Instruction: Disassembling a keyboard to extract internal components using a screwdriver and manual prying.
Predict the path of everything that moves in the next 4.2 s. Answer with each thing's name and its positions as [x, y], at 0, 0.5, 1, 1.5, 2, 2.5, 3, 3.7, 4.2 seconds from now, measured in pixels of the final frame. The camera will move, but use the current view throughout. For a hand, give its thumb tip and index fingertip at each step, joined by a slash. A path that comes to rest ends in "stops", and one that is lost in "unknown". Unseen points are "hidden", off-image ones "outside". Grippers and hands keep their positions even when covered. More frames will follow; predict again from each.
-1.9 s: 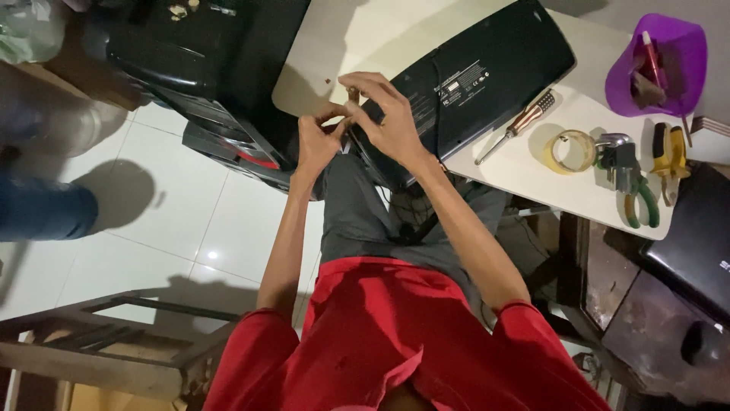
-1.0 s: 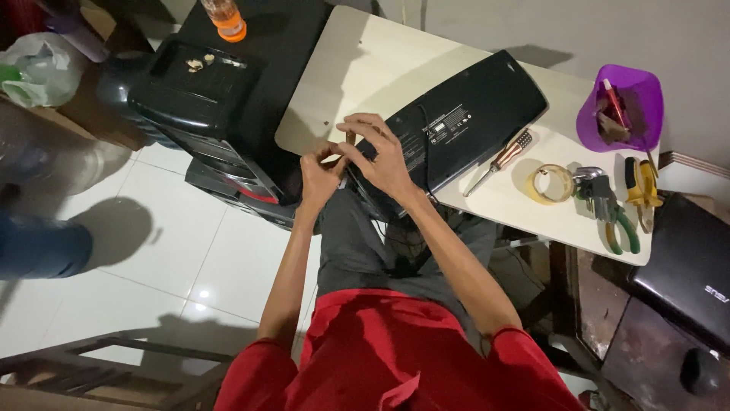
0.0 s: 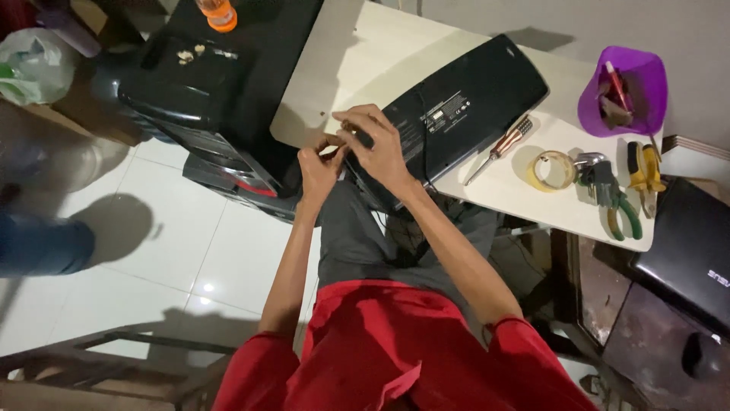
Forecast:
black keyboard: [440, 120] [445, 115] [446, 119] [448, 121] [451, 120] stops
small brown-handled screwdriver: [346, 130] [350, 123] [361, 119] [369, 117] [492, 163] [547, 242] [506, 169] [495, 157] [578, 184]
large screwdriver with flag-patterned handle: [503, 146] [503, 146] [503, 146] [503, 146] [503, 146] [503, 146] [503, 146] [509, 147] [574, 155]
left hand: [345, 147]/[343, 144] [357, 153]/[345, 137] [358, 160]/[345, 140] [353, 152]/[351, 146] [450, 141]/[453, 133] [548, 177]/[567, 163] [430, 129]/[431, 103] [402, 138]/[379, 124] [369, 145]/[363, 135]
right hand: [339, 131]/[335, 114] [344, 130]/[341, 101] [349, 126]/[352, 95] [353, 126]/[361, 95] [495, 159]/[505, 134] [555, 235]/[552, 222] [493, 170]/[507, 178] [482, 164]/[489, 173] [568, 187]/[573, 184]

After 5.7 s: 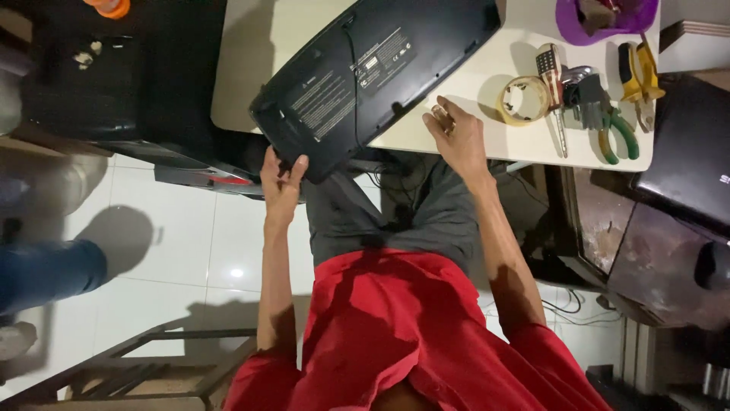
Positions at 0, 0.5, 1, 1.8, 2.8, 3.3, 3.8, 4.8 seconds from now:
black keyboard: [379, 66] [365, 64] [365, 65] [364, 66] [366, 77] [370, 91] [394, 81] [420, 75]
small brown-handled screwdriver: [441, 118] [442, 123] [444, 120] [499, 28] [478, 77] [441, 106] [458, 65] [455, 130]
left hand: [309, 157]/[288, 136] [276, 149]/[264, 125] [273, 149]/[261, 124] [271, 139]/[263, 115] [281, 161]/[270, 136] [304, 187]/[288, 179] [390, 208]/[372, 196] [351, 150]/[377, 110]
right hand: [428, 115]/[439, 99] [426, 124]/[437, 107] [427, 122]/[437, 106] [483, 26]/[488, 27] [461, 76]/[474, 66] [424, 100]/[432, 113] [439, 71]/[457, 45] [449, 125]/[434, 126]

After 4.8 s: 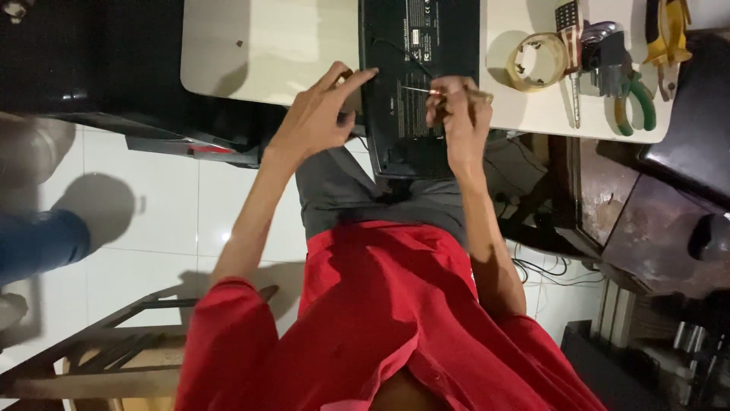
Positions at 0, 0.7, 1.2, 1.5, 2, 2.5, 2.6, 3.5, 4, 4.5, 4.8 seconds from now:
small brown-handled screwdriver: [456, 95] [436, 105] [434, 108] [432, 108] [425, 107] [422, 109] [422, 107] [426, 109] stops
left hand: [343, 116]/[372, 71] [353, 91]/[374, 74] [354, 92]/[378, 72] [355, 93]/[374, 81] [359, 98]/[379, 71] [365, 92]/[381, 72] [364, 92]/[381, 72] [368, 92]/[380, 68] [363, 96]/[383, 73] stops
right hand: [450, 89]/[434, 90] [420, 102]/[417, 91] [417, 107]/[418, 97] [416, 109]/[416, 99] [415, 113]/[414, 101] [412, 109]/[407, 100] [413, 109]/[408, 101] [412, 108]/[413, 104] stops

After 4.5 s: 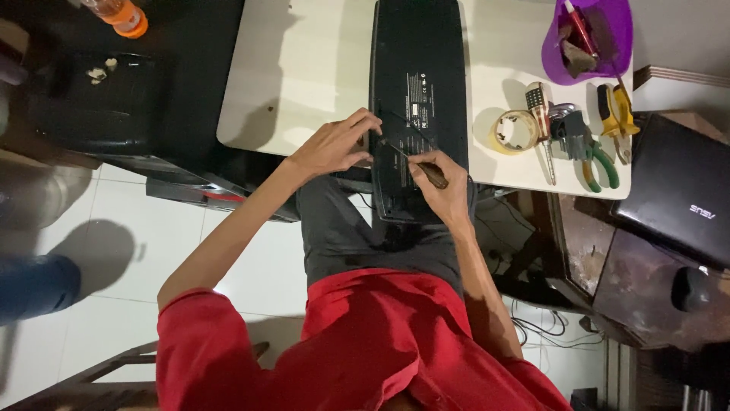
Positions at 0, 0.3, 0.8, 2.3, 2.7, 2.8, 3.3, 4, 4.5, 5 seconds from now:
small brown-handled screwdriver: [424, 168] [424, 168] [425, 165] [431, 145] [418, 167] [417, 167] [412, 170] [418, 166] [417, 164] [438, 161]
left hand: [367, 151]/[381, 130] [367, 153]/[386, 133] [366, 148]/[388, 130] [374, 151]/[377, 128] [386, 153]/[380, 117] [386, 155]/[379, 114] [390, 151]/[379, 116] [391, 152]/[382, 116] [380, 152]/[378, 122] [380, 139]/[380, 138]
right hand: [414, 165]/[411, 162] [414, 164]/[412, 161] [416, 163]/[413, 160] [414, 143]/[415, 138] [406, 159]/[405, 150] [403, 160]/[403, 152] [399, 162]/[400, 154] [405, 159]/[405, 148] [402, 164]/[403, 155] [423, 155]/[422, 148]

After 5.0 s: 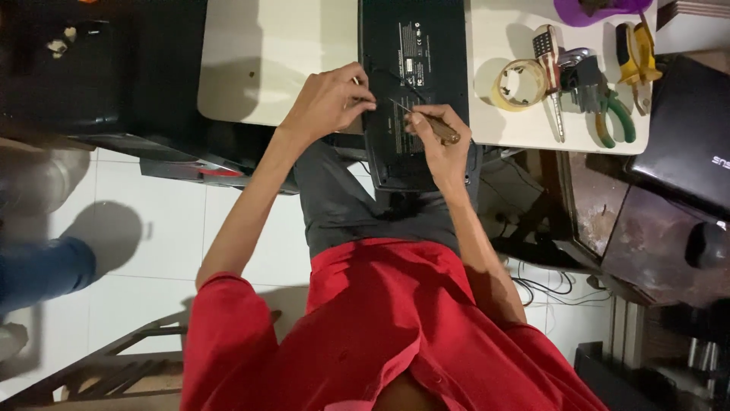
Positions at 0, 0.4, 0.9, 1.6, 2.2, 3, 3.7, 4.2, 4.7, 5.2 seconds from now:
small brown-handled screwdriver: [432, 124] [433, 126] [429, 127] [431, 127] [432, 129] [432, 127] [439, 132] [490, 107] [487, 110] [492, 102]
left hand: [370, 105]/[370, 105] [369, 110]/[369, 106] [364, 93]/[363, 91] [335, 92]/[338, 79] [317, 107]/[327, 118] [346, 183]/[346, 184] [399, 113]/[407, 109] [403, 103]/[408, 80] [362, 74]/[365, 51] [377, 17]/outside
right hand: [415, 119]/[415, 111] [417, 120]/[416, 113] [413, 123]/[413, 115] [414, 123]/[414, 114] [415, 122]/[414, 114] [417, 122]/[420, 111] [423, 129]/[431, 114] [483, 113]/[488, 104] [480, 114]/[487, 100] [483, 102]/[487, 91]

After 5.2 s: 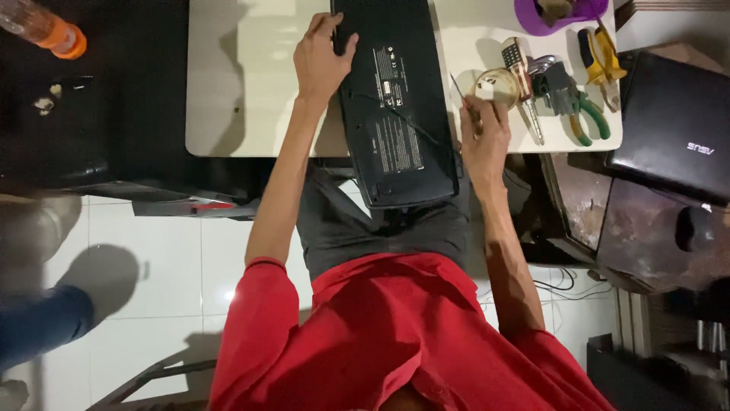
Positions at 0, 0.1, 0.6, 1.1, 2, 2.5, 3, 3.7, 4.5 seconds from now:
small brown-handled screwdriver: [470, 111] [457, 103] [381, 59] [376, 54] [373, 58] [369, 57] [374, 61] [366, 51] [381, 41]
left hand: [353, 37]/[340, 17] [360, 42]/[329, 13] [350, 46]/[334, 19] [356, 39]/[332, 24] [356, 38]/[335, 23] [355, 40]/[335, 25] [355, 40]/[334, 23] [355, 41]/[332, 19] [330, 15]/[332, 21]
right hand: [462, 111]/[464, 100] [443, 96]/[446, 85] [376, 58]/[371, 44] [370, 51]/[365, 42] [366, 51]/[366, 39] [365, 56]/[362, 45] [370, 59]/[365, 48] [361, 44]/[359, 36] [378, 34]/[371, 29]

